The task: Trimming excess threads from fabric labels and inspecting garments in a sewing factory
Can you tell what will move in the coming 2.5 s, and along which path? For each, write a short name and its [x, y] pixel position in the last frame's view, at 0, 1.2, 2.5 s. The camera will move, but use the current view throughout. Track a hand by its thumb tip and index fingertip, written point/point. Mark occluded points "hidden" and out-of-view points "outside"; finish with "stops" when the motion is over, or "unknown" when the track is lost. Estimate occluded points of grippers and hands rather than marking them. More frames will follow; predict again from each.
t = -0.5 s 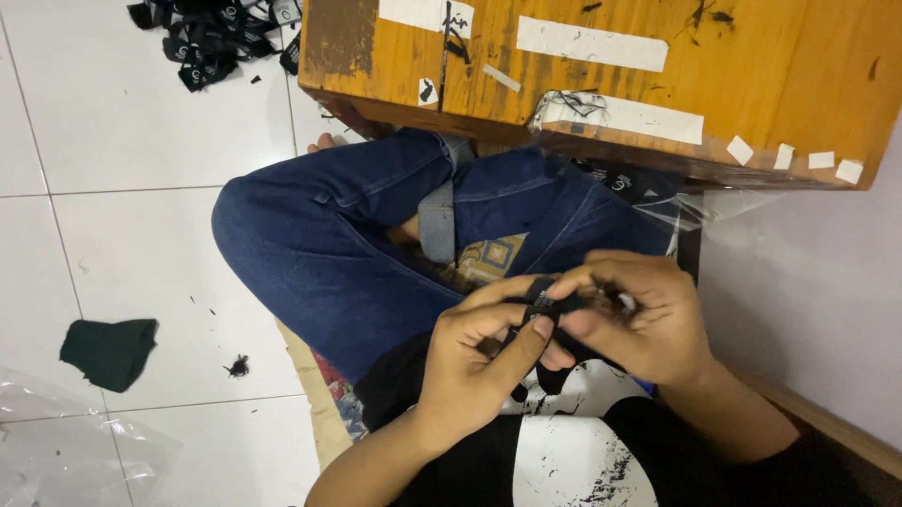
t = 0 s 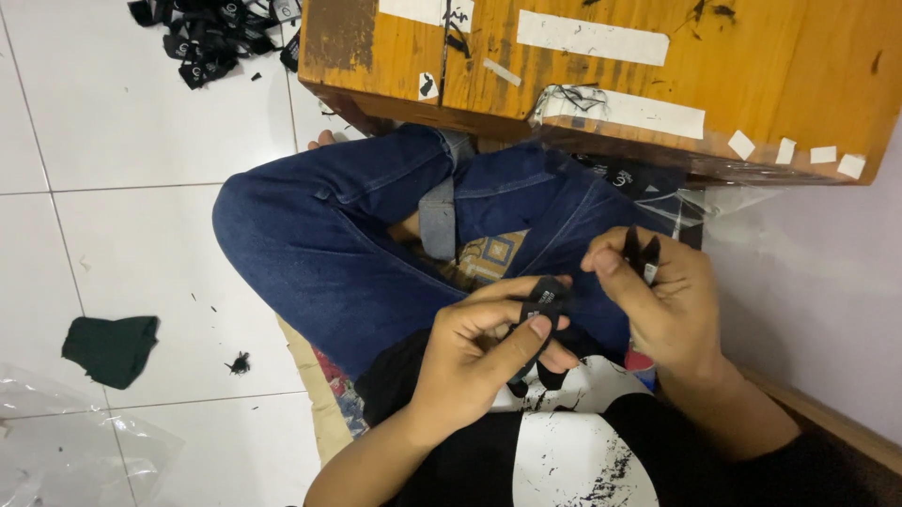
thread snips: [643, 263] [574, 318] [566, 304]
left hand: [551, 322]/[567, 327] [534, 323]/[544, 346] [539, 324]/[548, 342]
right hand: [599, 255]/[586, 267] [593, 308]/[598, 355] [575, 295]/[591, 346]

